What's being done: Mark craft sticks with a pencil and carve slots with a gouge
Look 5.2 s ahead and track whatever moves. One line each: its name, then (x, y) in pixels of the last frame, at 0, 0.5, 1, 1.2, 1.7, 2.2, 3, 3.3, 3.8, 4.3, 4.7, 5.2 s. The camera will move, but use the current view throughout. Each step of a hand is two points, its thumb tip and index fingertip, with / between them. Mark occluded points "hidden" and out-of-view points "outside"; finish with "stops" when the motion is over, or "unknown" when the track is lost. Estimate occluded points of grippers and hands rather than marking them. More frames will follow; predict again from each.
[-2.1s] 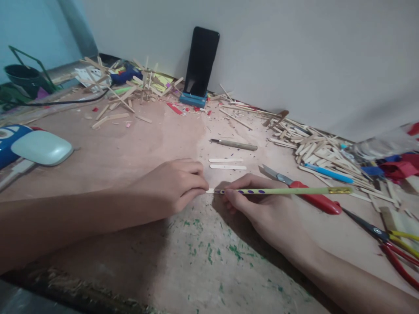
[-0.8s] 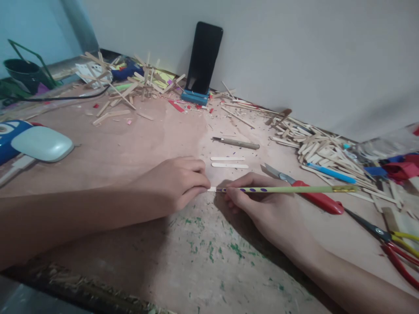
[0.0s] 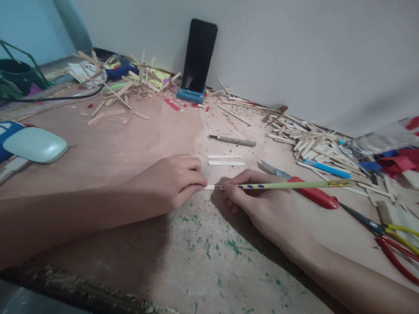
yellow-green pencil with blue spots: (283, 186) (285, 184) (277, 187) (274, 187) (276, 187) (282, 186) (283, 185) (283, 185) (277, 189) stops
right hand: (223, 186)/(228, 193) (226, 180)/(229, 193) (221, 183)/(222, 194) (220, 184)/(221, 194) (223, 187)/(221, 194) (228, 186)/(228, 193) (225, 186)/(227, 192) (226, 187)/(228, 192) (218, 183)/(221, 194) (218, 184)/(218, 193) (218, 184)/(220, 194) (219, 182)/(223, 191)

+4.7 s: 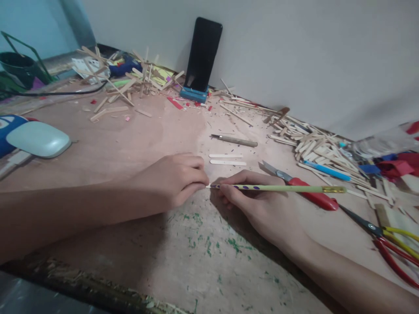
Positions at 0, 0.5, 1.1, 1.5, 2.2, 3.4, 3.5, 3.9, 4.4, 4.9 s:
yellow-green pencil with blue spots: (278, 188) (279, 186) (279, 187) (278, 186) (281, 185) (291, 183) (301, 183) (302, 182) (268, 191) (265, 201)
wooden craft stick: (226, 156) (226, 156) (226, 156) (226, 156) (226, 156) (226, 156) (226, 156) (227, 157) (221, 158) (214, 159)
left hand: (206, 183)/(206, 189) (207, 183)/(207, 189) (206, 183)/(207, 188) (206, 183)/(208, 189) (206, 183)/(206, 189) (206, 182)/(208, 190) (204, 181)/(208, 189) (205, 181)/(208, 187) (206, 181)/(208, 189) (199, 166)/(205, 167)
right hand: (220, 183)/(221, 192) (221, 181)/(224, 190) (221, 183)/(223, 191) (222, 184)/(224, 192) (225, 185)/(229, 191) (234, 179)/(238, 188) (243, 172)/(247, 184) (254, 157)/(245, 154) (241, 164)/(227, 158) (238, 177)/(224, 164)

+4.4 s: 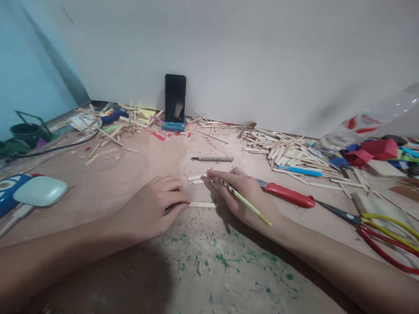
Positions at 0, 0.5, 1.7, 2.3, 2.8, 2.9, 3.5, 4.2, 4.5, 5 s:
yellow-green pencil with blue spots: (242, 200) (241, 209) (258, 191) (264, 183) (249, 199) (248, 198) (246, 198) (246, 196) stops
wooden craft stick: (199, 205) (197, 204) (213, 182) stops
wooden craft stick: (202, 176) (196, 178) (194, 199) (199, 206) (199, 204) (199, 204) stops
wooden craft stick: (207, 181) (206, 181) (214, 176) stops
left hand: (187, 200)/(191, 208) (181, 188)/(188, 188) (179, 198)/(189, 203) (184, 200)/(187, 206) (186, 201)/(191, 209) (186, 202)/(192, 208) (186, 202)/(191, 208) (182, 195)/(191, 201) (184, 198)/(191, 202) (186, 203)/(193, 206)
right hand: (214, 180)/(205, 175) (215, 191)/(203, 182) (222, 174)/(215, 170) (219, 181)/(217, 183) (207, 202)/(205, 209) (207, 203)/(205, 208) (205, 202)/(204, 209) (205, 200)/(204, 208) (205, 201)/(204, 208) (205, 201)/(208, 207)

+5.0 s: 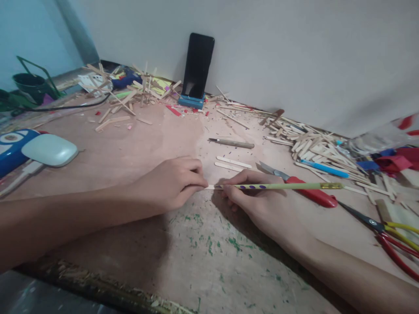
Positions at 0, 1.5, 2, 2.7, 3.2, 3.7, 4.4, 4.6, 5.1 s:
left hand: (203, 185)/(209, 190) (203, 183)/(208, 190) (203, 183)/(208, 190) (204, 185)/(208, 190) (204, 184)/(209, 190) (206, 194)/(208, 196) (206, 194)/(205, 198) stops

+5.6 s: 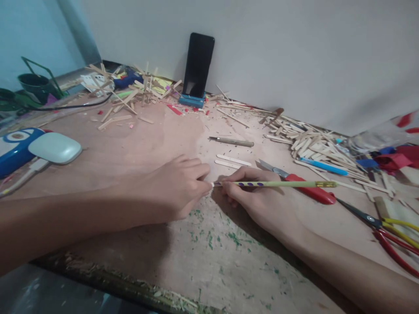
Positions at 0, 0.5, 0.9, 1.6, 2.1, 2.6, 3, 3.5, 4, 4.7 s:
left hand: (204, 189)/(203, 196) (197, 189)/(201, 195) (195, 189)/(202, 195) (195, 188)/(205, 194) (195, 186)/(208, 191) (194, 187)/(208, 191) (194, 186)/(208, 192) (191, 189)/(204, 193) (195, 188)/(205, 192) (192, 190)/(205, 193)

